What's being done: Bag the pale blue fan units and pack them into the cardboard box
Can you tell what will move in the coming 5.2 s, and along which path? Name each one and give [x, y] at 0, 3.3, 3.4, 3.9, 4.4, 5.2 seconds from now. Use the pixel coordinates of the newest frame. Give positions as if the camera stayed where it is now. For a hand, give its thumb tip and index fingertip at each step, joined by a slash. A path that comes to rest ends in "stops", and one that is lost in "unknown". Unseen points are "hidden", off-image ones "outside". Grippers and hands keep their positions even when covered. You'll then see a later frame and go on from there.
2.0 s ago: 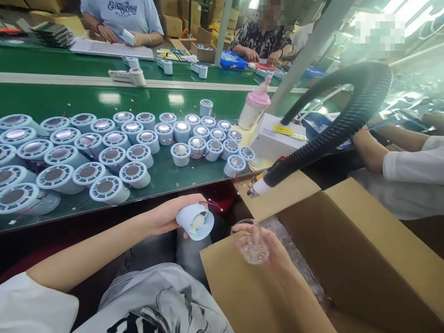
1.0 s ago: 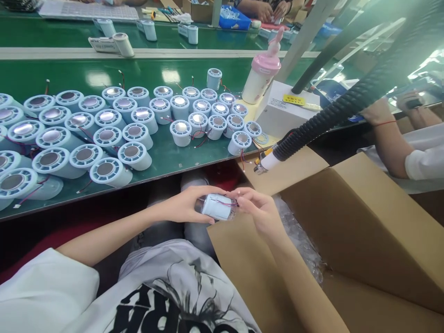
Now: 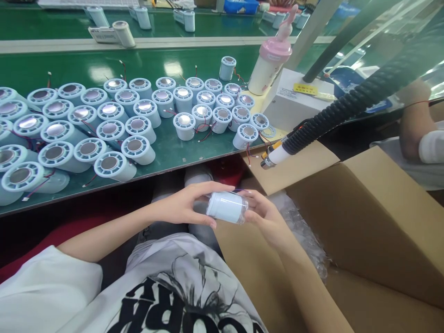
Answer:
pale blue fan unit: [225, 207] [243, 46] [243, 46] hidden hidden hidden
pale blue fan unit: [138, 150] [164, 163] [175, 173] [192, 196] [207, 195] [218, 202]
clear plastic cover: hidden [264, 209] [236, 204] [216, 184] [228, 203] [223, 203]
left hand: [215, 228]/[234, 188] [164, 165]/[164, 156] [171, 175]/[180, 162] [204, 186]/[208, 189] [218, 205]/[218, 187] [214, 221]/[227, 184]
right hand: [241, 210]/[238, 197] [275, 207]/[262, 197] [240, 214]/[231, 195] [217, 193]/[209, 184] [218, 206]/[221, 208] [227, 220]/[228, 198]

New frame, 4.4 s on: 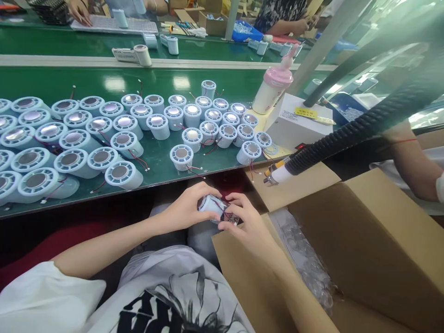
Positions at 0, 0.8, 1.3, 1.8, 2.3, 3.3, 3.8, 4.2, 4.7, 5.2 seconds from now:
pale blue fan unit: [212, 208] [222, 216] [224, 223] [225, 224] [225, 225] [243, 130] [252, 84] stops
clear plastic cover: [231, 217] [227, 217] [230, 224] [230, 226] [230, 226] [244, 129] [250, 86] stops
pale blue fan unit: [182, 157] [182, 157] [182, 157] [182, 157] [182, 157] [182, 157] [182, 157] [178, 159] [192, 207] [215, 208]
clear plastic cover: hidden hidden hidden hidden hidden hidden hidden hidden [285, 230] [239, 220]
left hand: [222, 219]/[222, 200] [218, 235]/[231, 198] [216, 243]/[234, 203] [214, 244]/[234, 204] [215, 243]/[234, 208] unknown
right hand: [221, 219]/[224, 222] [230, 235]/[232, 213] [236, 234]/[237, 212] [242, 213]/[236, 218] [244, 204]/[223, 233] [283, 206]/[271, 206] unknown

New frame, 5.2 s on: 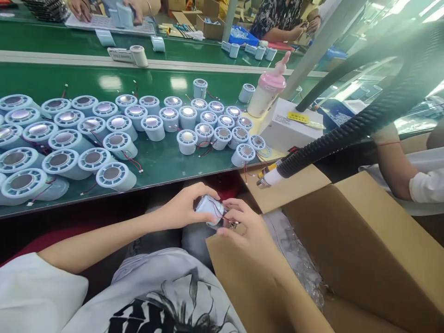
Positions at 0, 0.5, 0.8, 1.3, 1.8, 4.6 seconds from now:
pale blue fan unit: [210, 211] [217, 217] [216, 216] [219, 225] [219, 226] [244, 85]
clear plastic cover: [232, 223] [223, 219] [221, 218] [224, 226] [224, 228] [243, 87]
left hand: [218, 221]/[220, 203] [215, 236]/[228, 203] [215, 232]/[224, 200] [210, 245]/[230, 205] [208, 246]/[229, 207] [181, 151]/[196, 139]
right hand: [223, 226]/[222, 229] [238, 210]/[235, 220] [229, 234]/[226, 215] [232, 236]/[231, 214] [235, 220]/[231, 216] [335, 224]/[304, 221]

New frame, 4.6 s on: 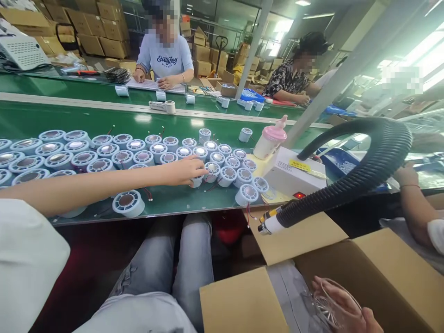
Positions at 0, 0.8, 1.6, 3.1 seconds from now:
pale blue fan unit: [196, 178] [196, 263] [207, 251] [216, 270]
clear plastic cover: [334, 306] [222, 248] [220, 265] [222, 272]
left hand: [192, 184]/[207, 174] [203, 259]/[211, 257] [207, 278]/[218, 241] [201, 295]/[230, 251]
right hand: [361, 298]/[322, 285] [219, 259]/[211, 242] [222, 261]/[228, 275] [234, 274]/[232, 258]

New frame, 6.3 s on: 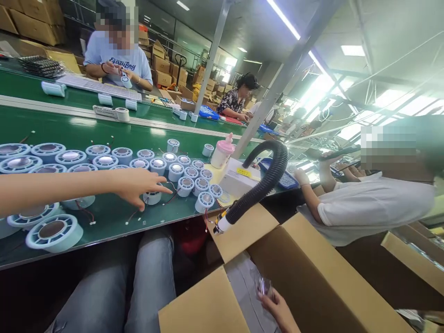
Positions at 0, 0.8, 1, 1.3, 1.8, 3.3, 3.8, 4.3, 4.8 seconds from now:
pale blue fan unit: [152, 194] [146, 284] [160, 272] [165, 278] [163, 280] [223, 244] [232, 309] outside outside
clear plastic cover: hidden [182, 266] [182, 280] [177, 279] [175, 281] [224, 248] outside hidden hidden
left hand: [140, 199]/[171, 194] [168, 276]/[168, 279] [169, 295]/[179, 256] [165, 306]/[185, 256] [159, 311]/[184, 255] [219, 243]/[221, 229] [216, 330]/[221, 281] outside outside

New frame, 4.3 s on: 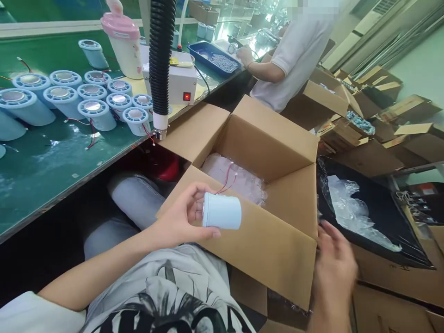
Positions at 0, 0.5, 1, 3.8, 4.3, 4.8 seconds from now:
pale blue fan unit: [222, 212] [206, 210] [200, 211] hidden hidden hidden
pale blue fan unit: outside outside outside outside [2, 260] [98, 219]
left hand: [221, 236]/[213, 197] [211, 229]/[197, 201] [206, 229]/[191, 201] outside outside [57, 203]/[82, 204]

